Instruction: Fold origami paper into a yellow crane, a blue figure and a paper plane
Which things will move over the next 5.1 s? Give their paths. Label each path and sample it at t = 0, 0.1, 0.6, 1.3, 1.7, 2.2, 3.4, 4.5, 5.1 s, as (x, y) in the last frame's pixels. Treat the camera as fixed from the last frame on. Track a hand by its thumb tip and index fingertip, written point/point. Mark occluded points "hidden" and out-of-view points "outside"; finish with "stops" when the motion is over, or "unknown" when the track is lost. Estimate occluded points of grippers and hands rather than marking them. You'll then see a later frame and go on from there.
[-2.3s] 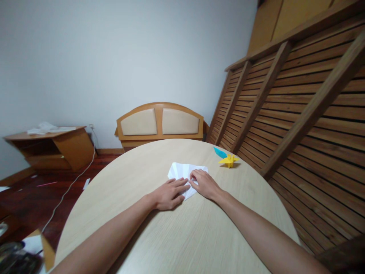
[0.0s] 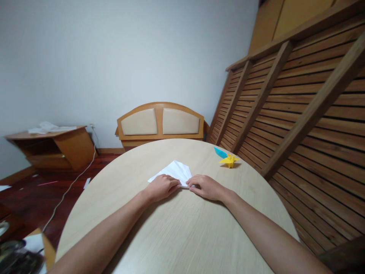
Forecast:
white folded paper: (174, 176) (174, 176) (174, 176) (174, 176) (175, 174) (179, 174) (181, 174) (184, 178) (184, 179)
left hand: (181, 186)/(181, 188) (180, 186)/(178, 190) (175, 179)/(175, 176) (167, 175)/(165, 177) (175, 180)/(176, 181) (174, 180)/(173, 175) (179, 183)/(177, 173) (182, 196)/(187, 184) (180, 197)/(186, 184)
right hand: (190, 189)/(186, 188) (190, 189)/(186, 187) (191, 186)/(184, 183) (190, 188)/(185, 189) (190, 188)/(185, 187) (188, 196)/(186, 191) (186, 201)/(182, 193) (203, 188)/(189, 187) (200, 187)/(189, 185)

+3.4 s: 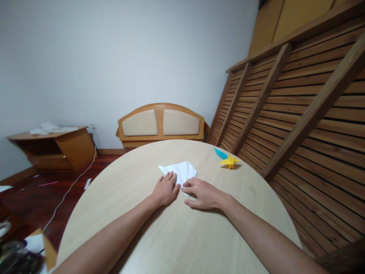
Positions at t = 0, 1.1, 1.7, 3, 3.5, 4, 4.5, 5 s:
white folded paper: (181, 176) (184, 180) (184, 180) (186, 181) (186, 181) (186, 181) (189, 180) (190, 181)
left hand: (179, 184)/(177, 174) (182, 197)/(187, 186) (180, 198)/(186, 186) (184, 203)/(190, 188) (184, 201)/(190, 185) (184, 200)/(189, 186) (183, 203)/(186, 183) (177, 199)/(179, 198)
right hand: (186, 203)/(182, 195) (203, 190)/(189, 188) (200, 189)/(190, 186) (193, 190)/(190, 193) (189, 192)/(185, 182) (186, 194)/(182, 174) (204, 178)/(199, 163) (205, 186)/(201, 180)

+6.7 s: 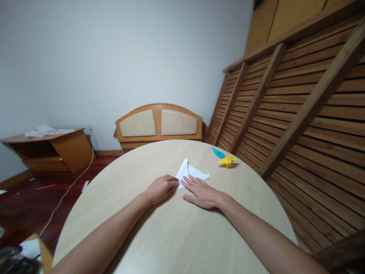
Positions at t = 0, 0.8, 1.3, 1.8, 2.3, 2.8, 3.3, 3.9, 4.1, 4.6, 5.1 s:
white folded paper: (189, 176) (189, 176) (190, 175) (195, 178) (197, 179) (196, 181) (197, 183) (201, 195) (201, 190) (203, 185) (196, 188)
left hand: (176, 187)/(181, 185) (173, 184)/(176, 185) (176, 187)/(181, 187) (178, 189)/(182, 191) (177, 185)/(175, 190) (176, 184)/(174, 186) (179, 187)/(178, 187) (177, 192)/(177, 193) (179, 192)/(180, 189) stops
right hand: (183, 197)/(180, 181) (183, 197)/(181, 182) (183, 196)/(179, 183) (188, 188)/(185, 188) (189, 184)/(187, 186) (188, 181)/(185, 182) (188, 188)/(190, 183) (187, 195)/(189, 189) (188, 193)/(189, 190) (185, 188)/(188, 187) (188, 184)/(189, 186)

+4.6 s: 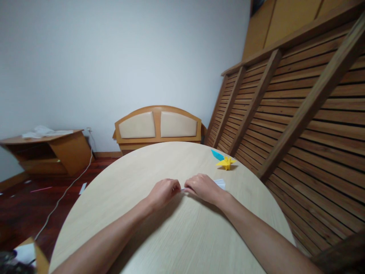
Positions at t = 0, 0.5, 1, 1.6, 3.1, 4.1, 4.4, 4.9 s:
white folded paper: (202, 188) (194, 190) (192, 185) (195, 189) (192, 190) (194, 182) (194, 183) (190, 181)
left hand: (178, 190)/(179, 192) (176, 188)/(178, 190) (174, 187)/(173, 195) (180, 193)/(184, 194) (171, 192)/(177, 193) (176, 195)/(178, 195) (174, 195)/(177, 197) (172, 198)/(178, 202)
right hand: (184, 190)/(187, 190) (187, 186)/(187, 188) (202, 175)/(199, 176) (187, 192)/(182, 186) (194, 188)/(188, 188) (180, 202)/(178, 188) (180, 206)/(180, 186) (185, 193)/(185, 181)

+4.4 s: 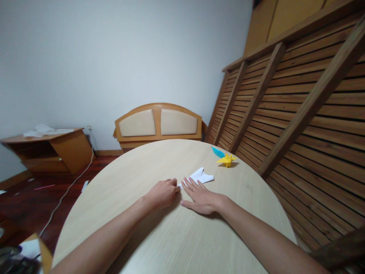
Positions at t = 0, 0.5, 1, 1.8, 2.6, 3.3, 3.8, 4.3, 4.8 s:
white folded paper: (194, 180) (191, 179) (188, 179) (180, 185) (173, 185) stops
left hand: (174, 192)/(177, 194) (173, 195)/(179, 199) (174, 202)/(183, 208) (180, 192)/(185, 190) (179, 188)/(179, 188) (173, 185)/(173, 185) (167, 185)/(166, 184) (163, 182)/(158, 184) (178, 189)/(180, 179)
right hand: (180, 203)/(181, 183) (186, 190)/(186, 178) (186, 189)/(185, 178) (186, 197)/(182, 188) (189, 193)/(184, 190) (189, 185)/(187, 187) (190, 188)/(187, 191) stops

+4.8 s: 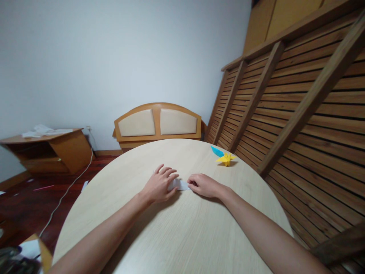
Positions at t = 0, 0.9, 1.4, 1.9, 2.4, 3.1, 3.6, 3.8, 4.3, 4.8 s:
white folded paper: (172, 185) (169, 193) (169, 193) (168, 192) (169, 193) (169, 192) (170, 188) stops
left hand: (178, 188)/(180, 178) (169, 189)/(169, 189) (176, 189)/(174, 189) (180, 192)/(172, 188) (176, 191)/(175, 191) (158, 190)/(165, 188) (176, 190)/(184, 184) (182, 197)/(186, 184) (186, 204)/(186, 184) (185, 198)/(182, 180)
right hand: (189, 186)/(189, 189) (188, 189)/(188, 191) (185, 189)/(186, 190) (184, 190)/(184, 190) (187, 192)/(186, 192) (194, 189)/(191, 190) (192, 186)/(188, 188) (194, 187)/(189, 190) (203, 187)/(198, 189) (180, 195)/(180, 180)

